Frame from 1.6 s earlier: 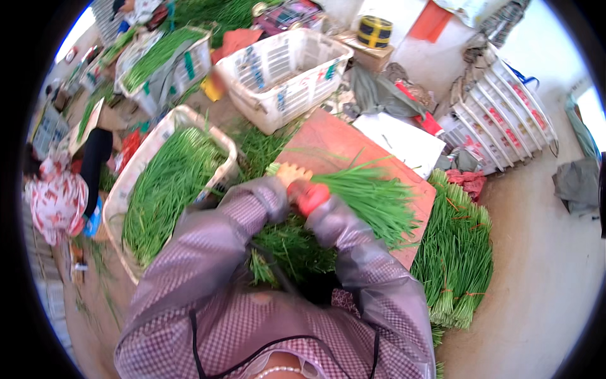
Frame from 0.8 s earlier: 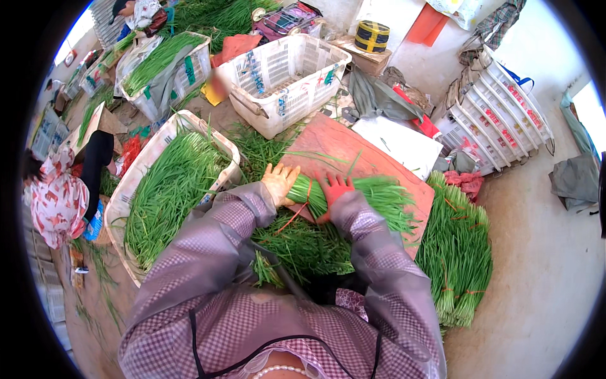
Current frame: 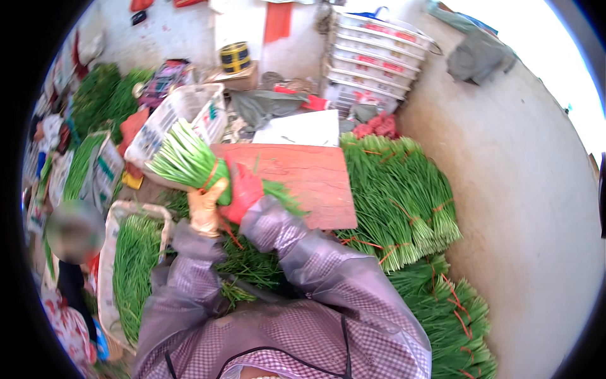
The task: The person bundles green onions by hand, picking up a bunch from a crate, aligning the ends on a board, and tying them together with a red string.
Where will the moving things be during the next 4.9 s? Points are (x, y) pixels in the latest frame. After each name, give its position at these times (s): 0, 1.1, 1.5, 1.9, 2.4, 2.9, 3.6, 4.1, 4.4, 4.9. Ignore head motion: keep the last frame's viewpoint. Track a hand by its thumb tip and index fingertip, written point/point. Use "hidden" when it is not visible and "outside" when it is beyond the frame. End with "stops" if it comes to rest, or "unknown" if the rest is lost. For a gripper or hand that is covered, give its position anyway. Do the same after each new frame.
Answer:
tied bundle of green onions: (210, 172) (392, 143) hidden hidden hidden hidden hidden hidden hidden hidden
red string: hidden hidden hidden hidden hidden (332, 258) (333, 257) (326, 217) (285, 191) (267, 198)
left hand: (224, 185)/(212, 166) (202, 164)/(199, 154) (270, 138)/(276, 131) (319, 203)/(309, 204) (298, 207)/(297, 198) (332, 238)/(326, 224) (332, 257)/(348, 249) (225, 221)/(231, 208) (203, 229)/(206, 214) (246, 226)/(239, 218)
right hand: (219, 204)/(232, 155) (395, 161)/(411, 149) (351, 236)/(352, 241) (325, 283)/(326, 287) (329, 275)/(330, 278) (331, 257)/(333, 263) (323, 268)/(321, 271) (327, 200)/(319, 196) (277, 185)/(272, 189) (287, 198)/(285, 193)

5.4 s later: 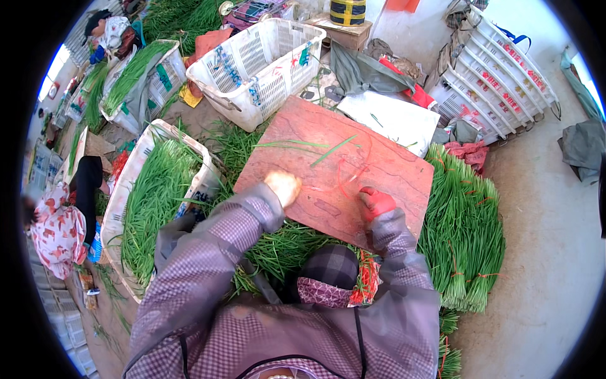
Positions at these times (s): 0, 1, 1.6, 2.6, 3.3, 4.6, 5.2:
red string: (339, 186) (317, 171) (317, 171) hidden hidden hidden hidden
loose bunch of green onions: hidden hidden hidden hidden (162, 258) (143, 256) (140, 266)
left hand: (299, 189)/(293, 186) (335, 222)/(336, 193) (266, 171)/(254, 134) (154, 284)/(138, 267) (166, 287)/(150, 270) (126, 277)/(129, 275) (131, 274)/(131, 264)
right hand: (361, 202)/(361, 199) (383, 218)/(381, 209) (374, 190)/(368, 178) (185, 226)/(176, 222) (167, 259)/(148, 249) (160, 246)/(154, 236) (144, 273)/(129, 247)

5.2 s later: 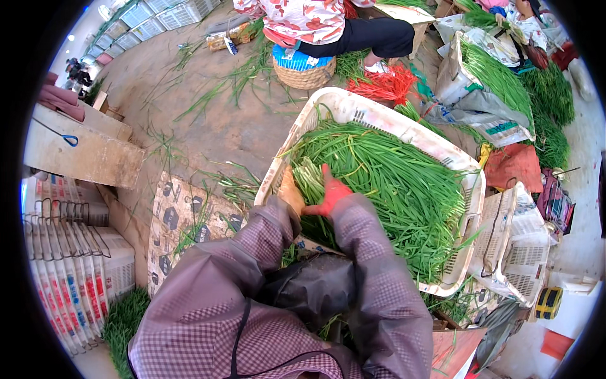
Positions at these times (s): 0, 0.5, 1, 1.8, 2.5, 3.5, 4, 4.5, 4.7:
loose bunch of green onions: (312, 189) (343, 182) (331, 189) (331, 185) (350, 197) (364, 200) (527, 250) (386, 324) (386, 343)
left hand: (292, 167)/(306, 161) (341, 189)/(342, 170) (284, 174)/(291, 172) (334, 179)/(323, 162) (294, 190)/(297, 181) (298, 168)/(306, 177) (309, 173)/(313, 171) (359, 303)/(384, 330) (357, 307)/(383, 322)
right hand: (310, 214)/(333, 166) (330, 181)/(341, 161) (325, 199)/(336, 165) (332, 176)/(329, 166) (346, 210)/(357, 164) (362, 210)/(379, 162) unknown

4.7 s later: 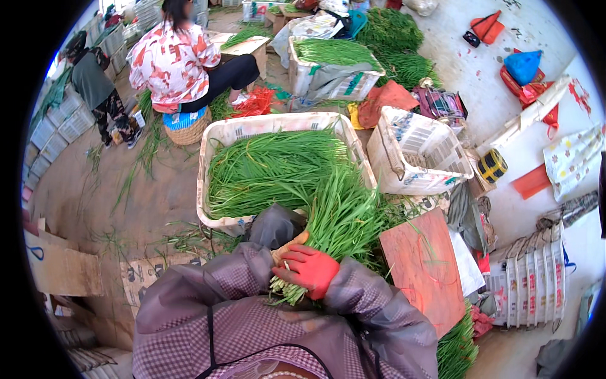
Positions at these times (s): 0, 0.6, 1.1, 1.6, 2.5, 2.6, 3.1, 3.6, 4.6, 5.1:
loose bunch of green onions: (333, 232) (338, 207) (402, 211) (478, 207) (455, 210) (446, 200) (392, 215) (339, 220) (292, 209) (294, 208)
left hand: (289, 216)/(321, 223) (323, 233)/(343, 235) (359, 253)/(370, 223) (460, 255)/(471, 210) (450, 219)/(456, 210) (435, 215)/(440, 215) (396, 212)/(404, 190) (361, 217)/(366, 204) (245, 170)/(249, 173) (250, 175)/(252, 178)
right hand: (305, 292)/(276, 269) (356, 277)/(347, 262) (377, 235)/(380, 214) (428, 235)/(447, 209) (436, 228)/(444, 210) (420, 222)/(423, 211) (386, 231)/(380, 202) (328, 233)/(333, 192) (327, 263)/(346, 240) (376, 247)/(374, 240)

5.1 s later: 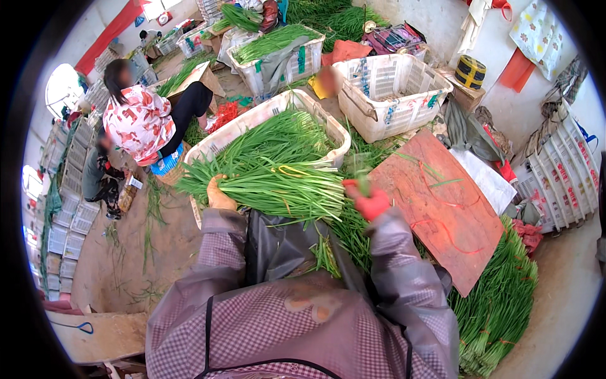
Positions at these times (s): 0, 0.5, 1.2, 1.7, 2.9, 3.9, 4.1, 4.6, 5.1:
loose bunch of green onions: (270, 188) (255, 192) (251, 194) (247, 204) (245, 209) (266, 195) (267, 192) (259, 186) (264, 199)
left hand: (218, 177)/(222, 178) (203, 176)/(204, 181) (204, 173)/(208, 180) (188, 185)/(186, 180) (190, 188)/(193, 181) (224, 165)/(226, 168) (216, 172)/(219, 174) (219, 173)/(222, 175) (222, 177)/(224, 178)
right hand: (349, 187)/(348, 182) (327, 216)/(316, 214) (321, 219)/(317, 211) (389, 238)/(375, 231) (330, 220)/(330, 181) (337, 201)/(340, 197) (373, 206)/(372, 206) (304, 210)/(302, 188) (316, 248)/(320, 244)

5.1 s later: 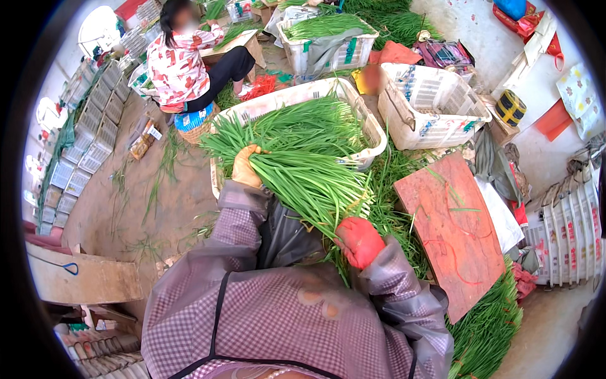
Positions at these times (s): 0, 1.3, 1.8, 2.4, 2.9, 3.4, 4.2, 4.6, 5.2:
loose bunch of green onions: (292, 180) (293, 178) (292, 176) (293, 180) (271, 184) (268, 187) (265, 190) (265, 191) (270, 194)
left hand: (254, 147)/(255, 148) (243, 154)/(247, 156) (241, 158)/(244, 158) (242, 156)/(245, 159) (211, 153)/(220, 149) (210, 152)/(218, 152) (204, 154)/(209, 150) (205, 156)/(213, 150) (220, 164)/(228, 158)
right hand: (337, 243)/(342, 240) (369, 263)/(374, 253) (321, 207)/(320, 209) (384, 229)/(381, 216) (378, 236)/(371, 244) (381, 227)/(371, 227) (382, 246)/(381, 240) (324, 202)/(315, 197) (393, 252)/(399, 245)

